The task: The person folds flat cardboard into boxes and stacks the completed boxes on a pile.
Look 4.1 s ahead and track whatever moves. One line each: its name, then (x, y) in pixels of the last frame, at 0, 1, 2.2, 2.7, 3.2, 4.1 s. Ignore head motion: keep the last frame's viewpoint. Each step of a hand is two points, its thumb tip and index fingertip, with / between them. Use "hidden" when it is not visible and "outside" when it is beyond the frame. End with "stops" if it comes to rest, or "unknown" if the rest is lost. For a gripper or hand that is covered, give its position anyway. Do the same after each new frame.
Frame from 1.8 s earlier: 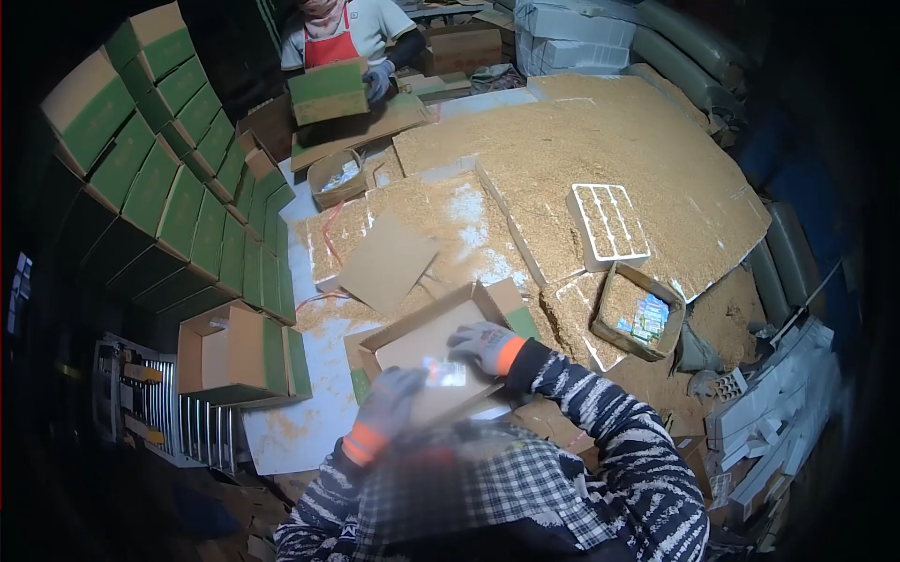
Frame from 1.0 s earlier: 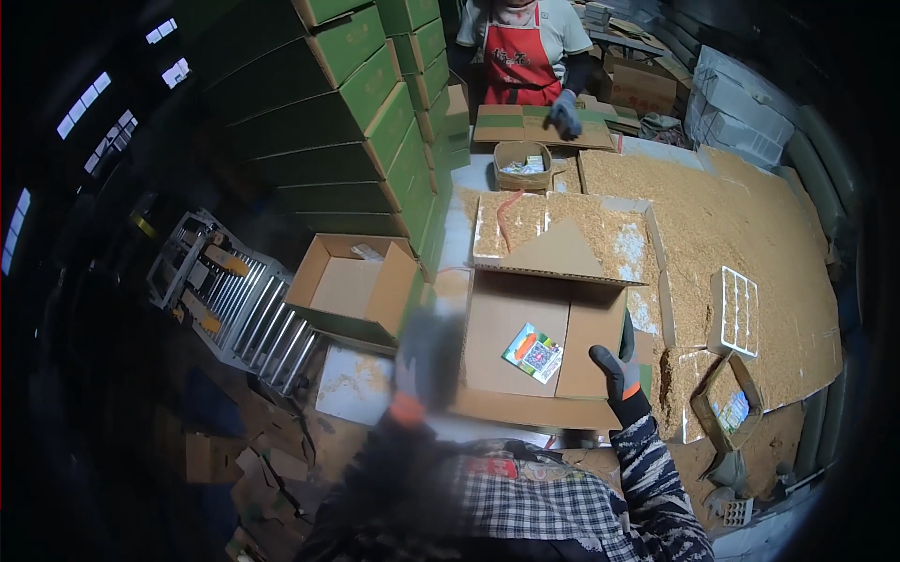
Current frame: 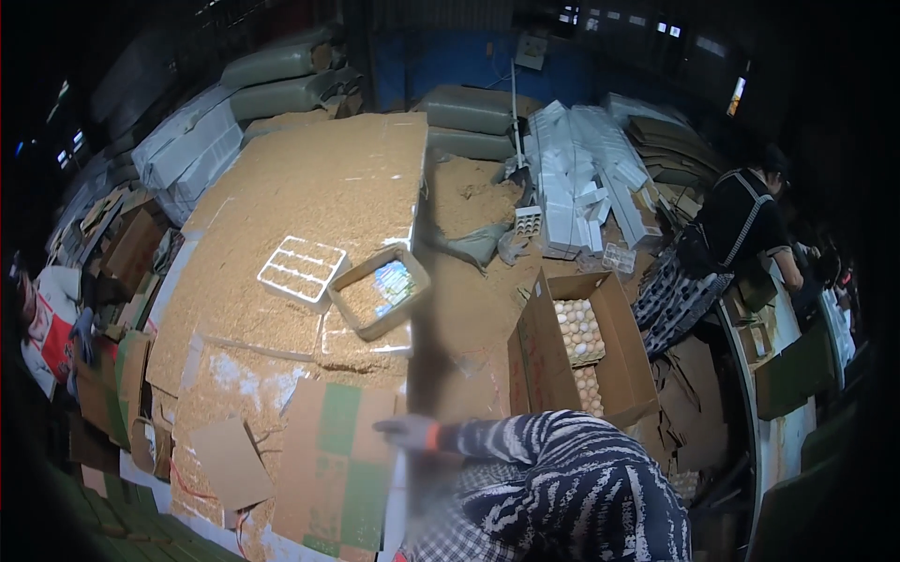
left hand: (340, 526)/(317, 516) (507, 253)/(507, 240) (478, 191)/(473, 190) (512, 181)/(505, 186) (495, 171)/(488, 174) (474, 148)/(468, 151)
right hand: (386, 440)/(376, 427) (555, 297)/(557, 295) (585, 214)/(587, 219) (597, 197)/(601, 197) (576, 173)/(579, 177) (565, 153)/(567, 158)

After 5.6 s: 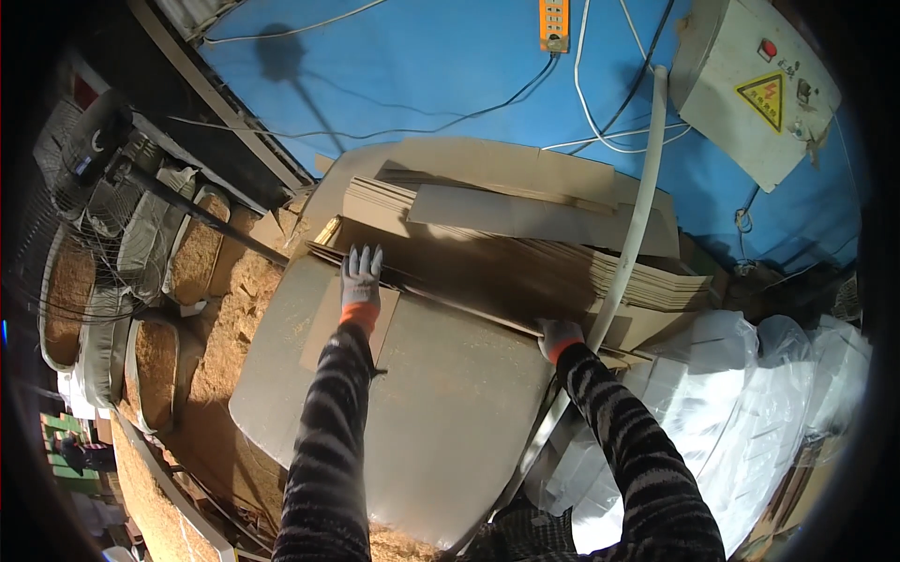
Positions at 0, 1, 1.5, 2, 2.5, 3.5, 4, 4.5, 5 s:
stack of brown cardboard sheets: (450, 298) (338, 447) (324, 456) (294, 487) (305, 543) (356, 468) (408, 449) (432, 455) (398, 466)
left hand: (375, 278)/(380, 247) (304, 510)/(296, 493) (302, 499)/(292, 484) (294, 491)/(284, 480) (358, 476)/(352, 463) (339, 454)/(338, 440) (370, 448)/(355, 425) (392, 451)/(386, 430) (431, 457)/(431, 446)
right hand: (544, 334)/(542, 323) (452, 321)/(433, 295) (424, 377)/(430, 341) (440, 451)/(455, 418) (314, 447)/(249, 419) (430, 452)/(414, 423) (501, 427)/(497, 385) (545, 458)/(527, 424) (484, 405)/(486, 355)

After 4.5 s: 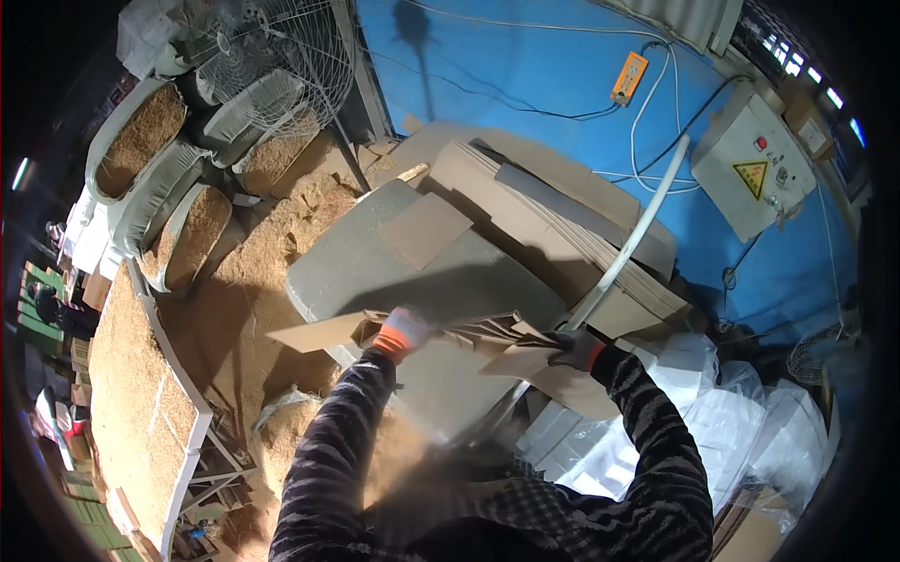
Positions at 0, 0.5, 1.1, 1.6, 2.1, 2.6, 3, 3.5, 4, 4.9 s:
stack of brown cardboard sheets: (471, 337) (441, 340) (422, 322) (427, 324) (439, 336) (451, 319) (407, 331) (455, 324) (445, 323) (445, 323)
left hand: (436, 332)/(435, 316) (464, 345)/(465, 338) (393, 306)/(377, 277) (401, 305)/(399, 294) (406, 343)/(408, 335) (346, 304)/(346, 292) (345, 311)/(329, 306) (467, 277)/(467, 245) (476, 229)/(485, 195) (469, 192)/(483, 173)
right hand: (548, 366)/(541, 338) (523, 302)/(532, 272) (457, 357)/(469, 303) (445, 336)/(456, 297) (477, 339)/(466, 306) (561, 294)/(553, 285) (427, 310)/(452, 290) (554, 267)/(574, 245) (551, 268)/(569, 249) (547, 271)/(551, 260)

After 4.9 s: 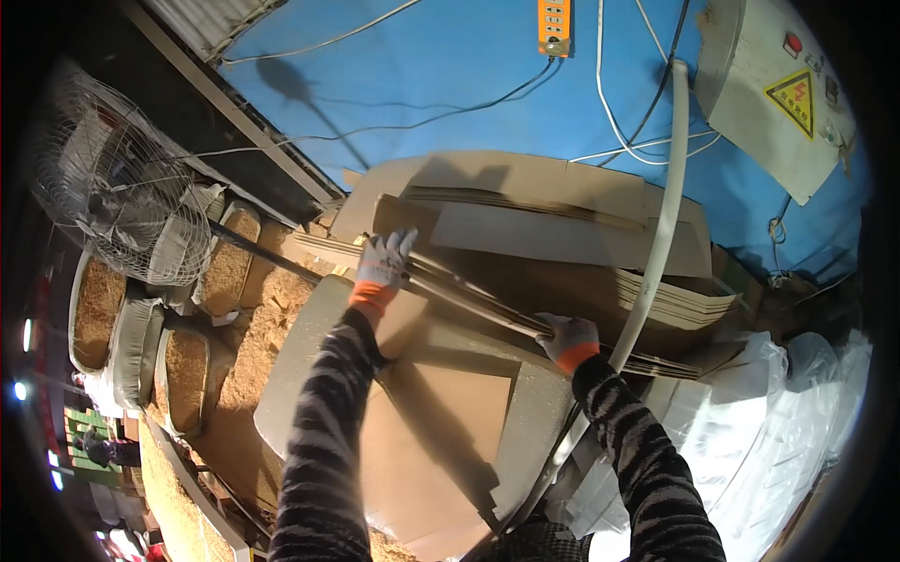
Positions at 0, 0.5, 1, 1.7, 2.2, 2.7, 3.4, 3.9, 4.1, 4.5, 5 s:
bundle of long brown cardboard strips: (471, 299) (415, 347) (399, 349) (405, 349) (385, 341) (451, 322) (431, 336) (208, 391) (304, 479) (279, 495) (382, 548)
left hand: (401, 270)/(408, 237) (343, 357)/(339, 343) (308, 463)/(316, 449) (349, 363)/(348, 352) (325, 340)/(309, 328) (400, 363)/(402, 328) (356, 364)/(368, 331) (227, 475)/(182, 439) (248, 520)/(232, 497) (250, 519)/(249, 513) outside
right hand: (539, 339)/(541, 318) (493, 347)/(488, 320) (491, 324)/(507, 293) (470, 341)/(449, 302) (467, 348)/(460, 331) (514, 329)/(510, 284) (524, 329)/(518, 311) (320, 410)/(290, 377) (388, 452)/(355, 443) (276, 488)/(269, 433) (422, 452)/(419, 431)

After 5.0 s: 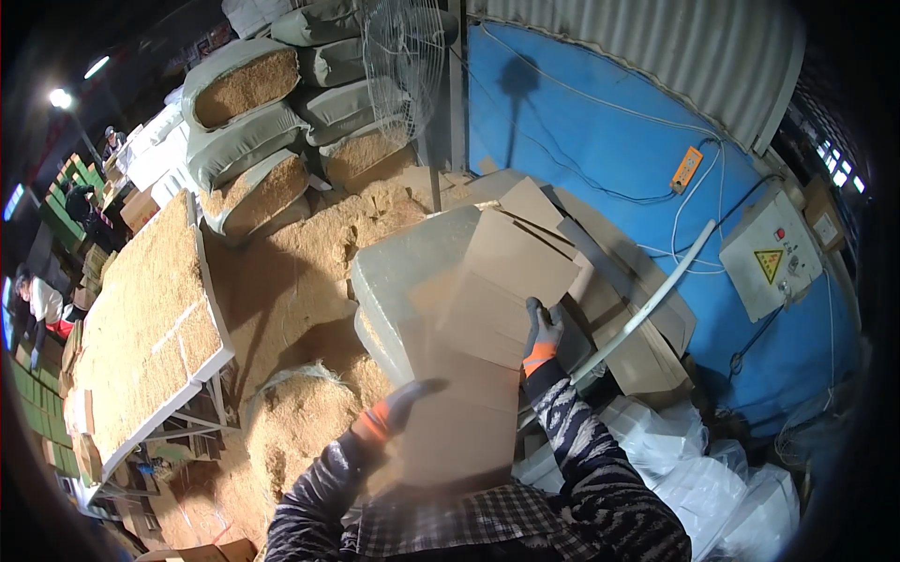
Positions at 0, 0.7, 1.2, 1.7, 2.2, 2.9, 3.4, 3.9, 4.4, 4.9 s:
stack of brown cardboard sheets: (529, 306) (529, 306) (529, 306) (480, 328) (476, 330) (439, 362) (256, 462) (190, 509) (181, 532) (107, 477)
bundle of long brown cardboard strips: (478, 351) (480, 280) (464, 287) (503, 299) (511, 309) hidden hidden hidden hidden hidden
left hand: (434, 398)/(449, 384) (433, 319)/(437, 276) (416, 316)/(411, 279) (446, 331)/(434, 320) (465, 338)/(428, 336) (397, 387)/(384, 378) (249, 511)/(245, 490) (201, 545)/(194, 526) (190, 560)/(186, 552) (125, 503)/(125, 497)
right hand: (533, 305)/(536, 294) (518, 297)/(520, 241) (513, 310)/(510, 285) (536, 272)/(532, 271) (525, 293)/(526, 293) (504, 332)/(496, 339) (305, 417)/(304, 417) (198, 455)/(211, 450) (189, 488)/(195, 486) (107, 453)/(115, 450)

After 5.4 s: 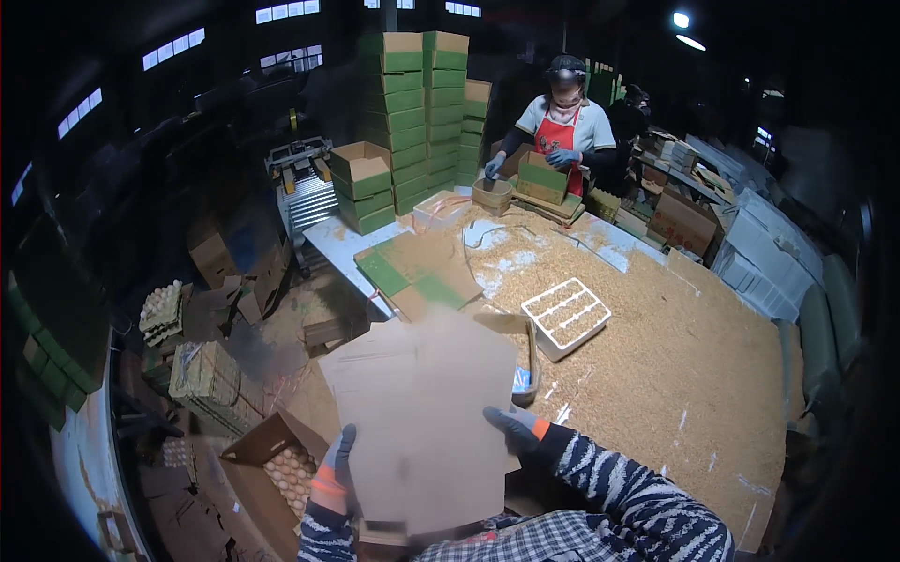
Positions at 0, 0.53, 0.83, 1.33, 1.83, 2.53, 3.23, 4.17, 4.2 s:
green and brown cardboard box: (418, 271) (418, 271) (418, 271) (418, 271) (400, 269) (393, 220) (423, 231) (379, 225) (379, 229)
stack of brown cardboard sheets: (422, 419) (426, 294) (487, 256) (494, 228) stops
left hand: (350, 427)/(376, 425) (382, 270)/(399, 280) (457, 225)/(469, 239) (428, 246)/(431, 239) (400, 256)/(408, 251) (408, 204)/(414, 207) (383, 221)/(392, 219) (361, 231)/(366, 218) (360, 235)/(365, 221)
right hand: (490, 409)/(475, 410) (475, 279)/(473, 284) (531, 247)/(530, 253) (515, 248)/(535, 239) (391, 297)/(408, 278) (395, 241)/(397, 240) (412, 243)/(433, 229) (438, 241)/(450, 242) (439, 240)/(450, 242)

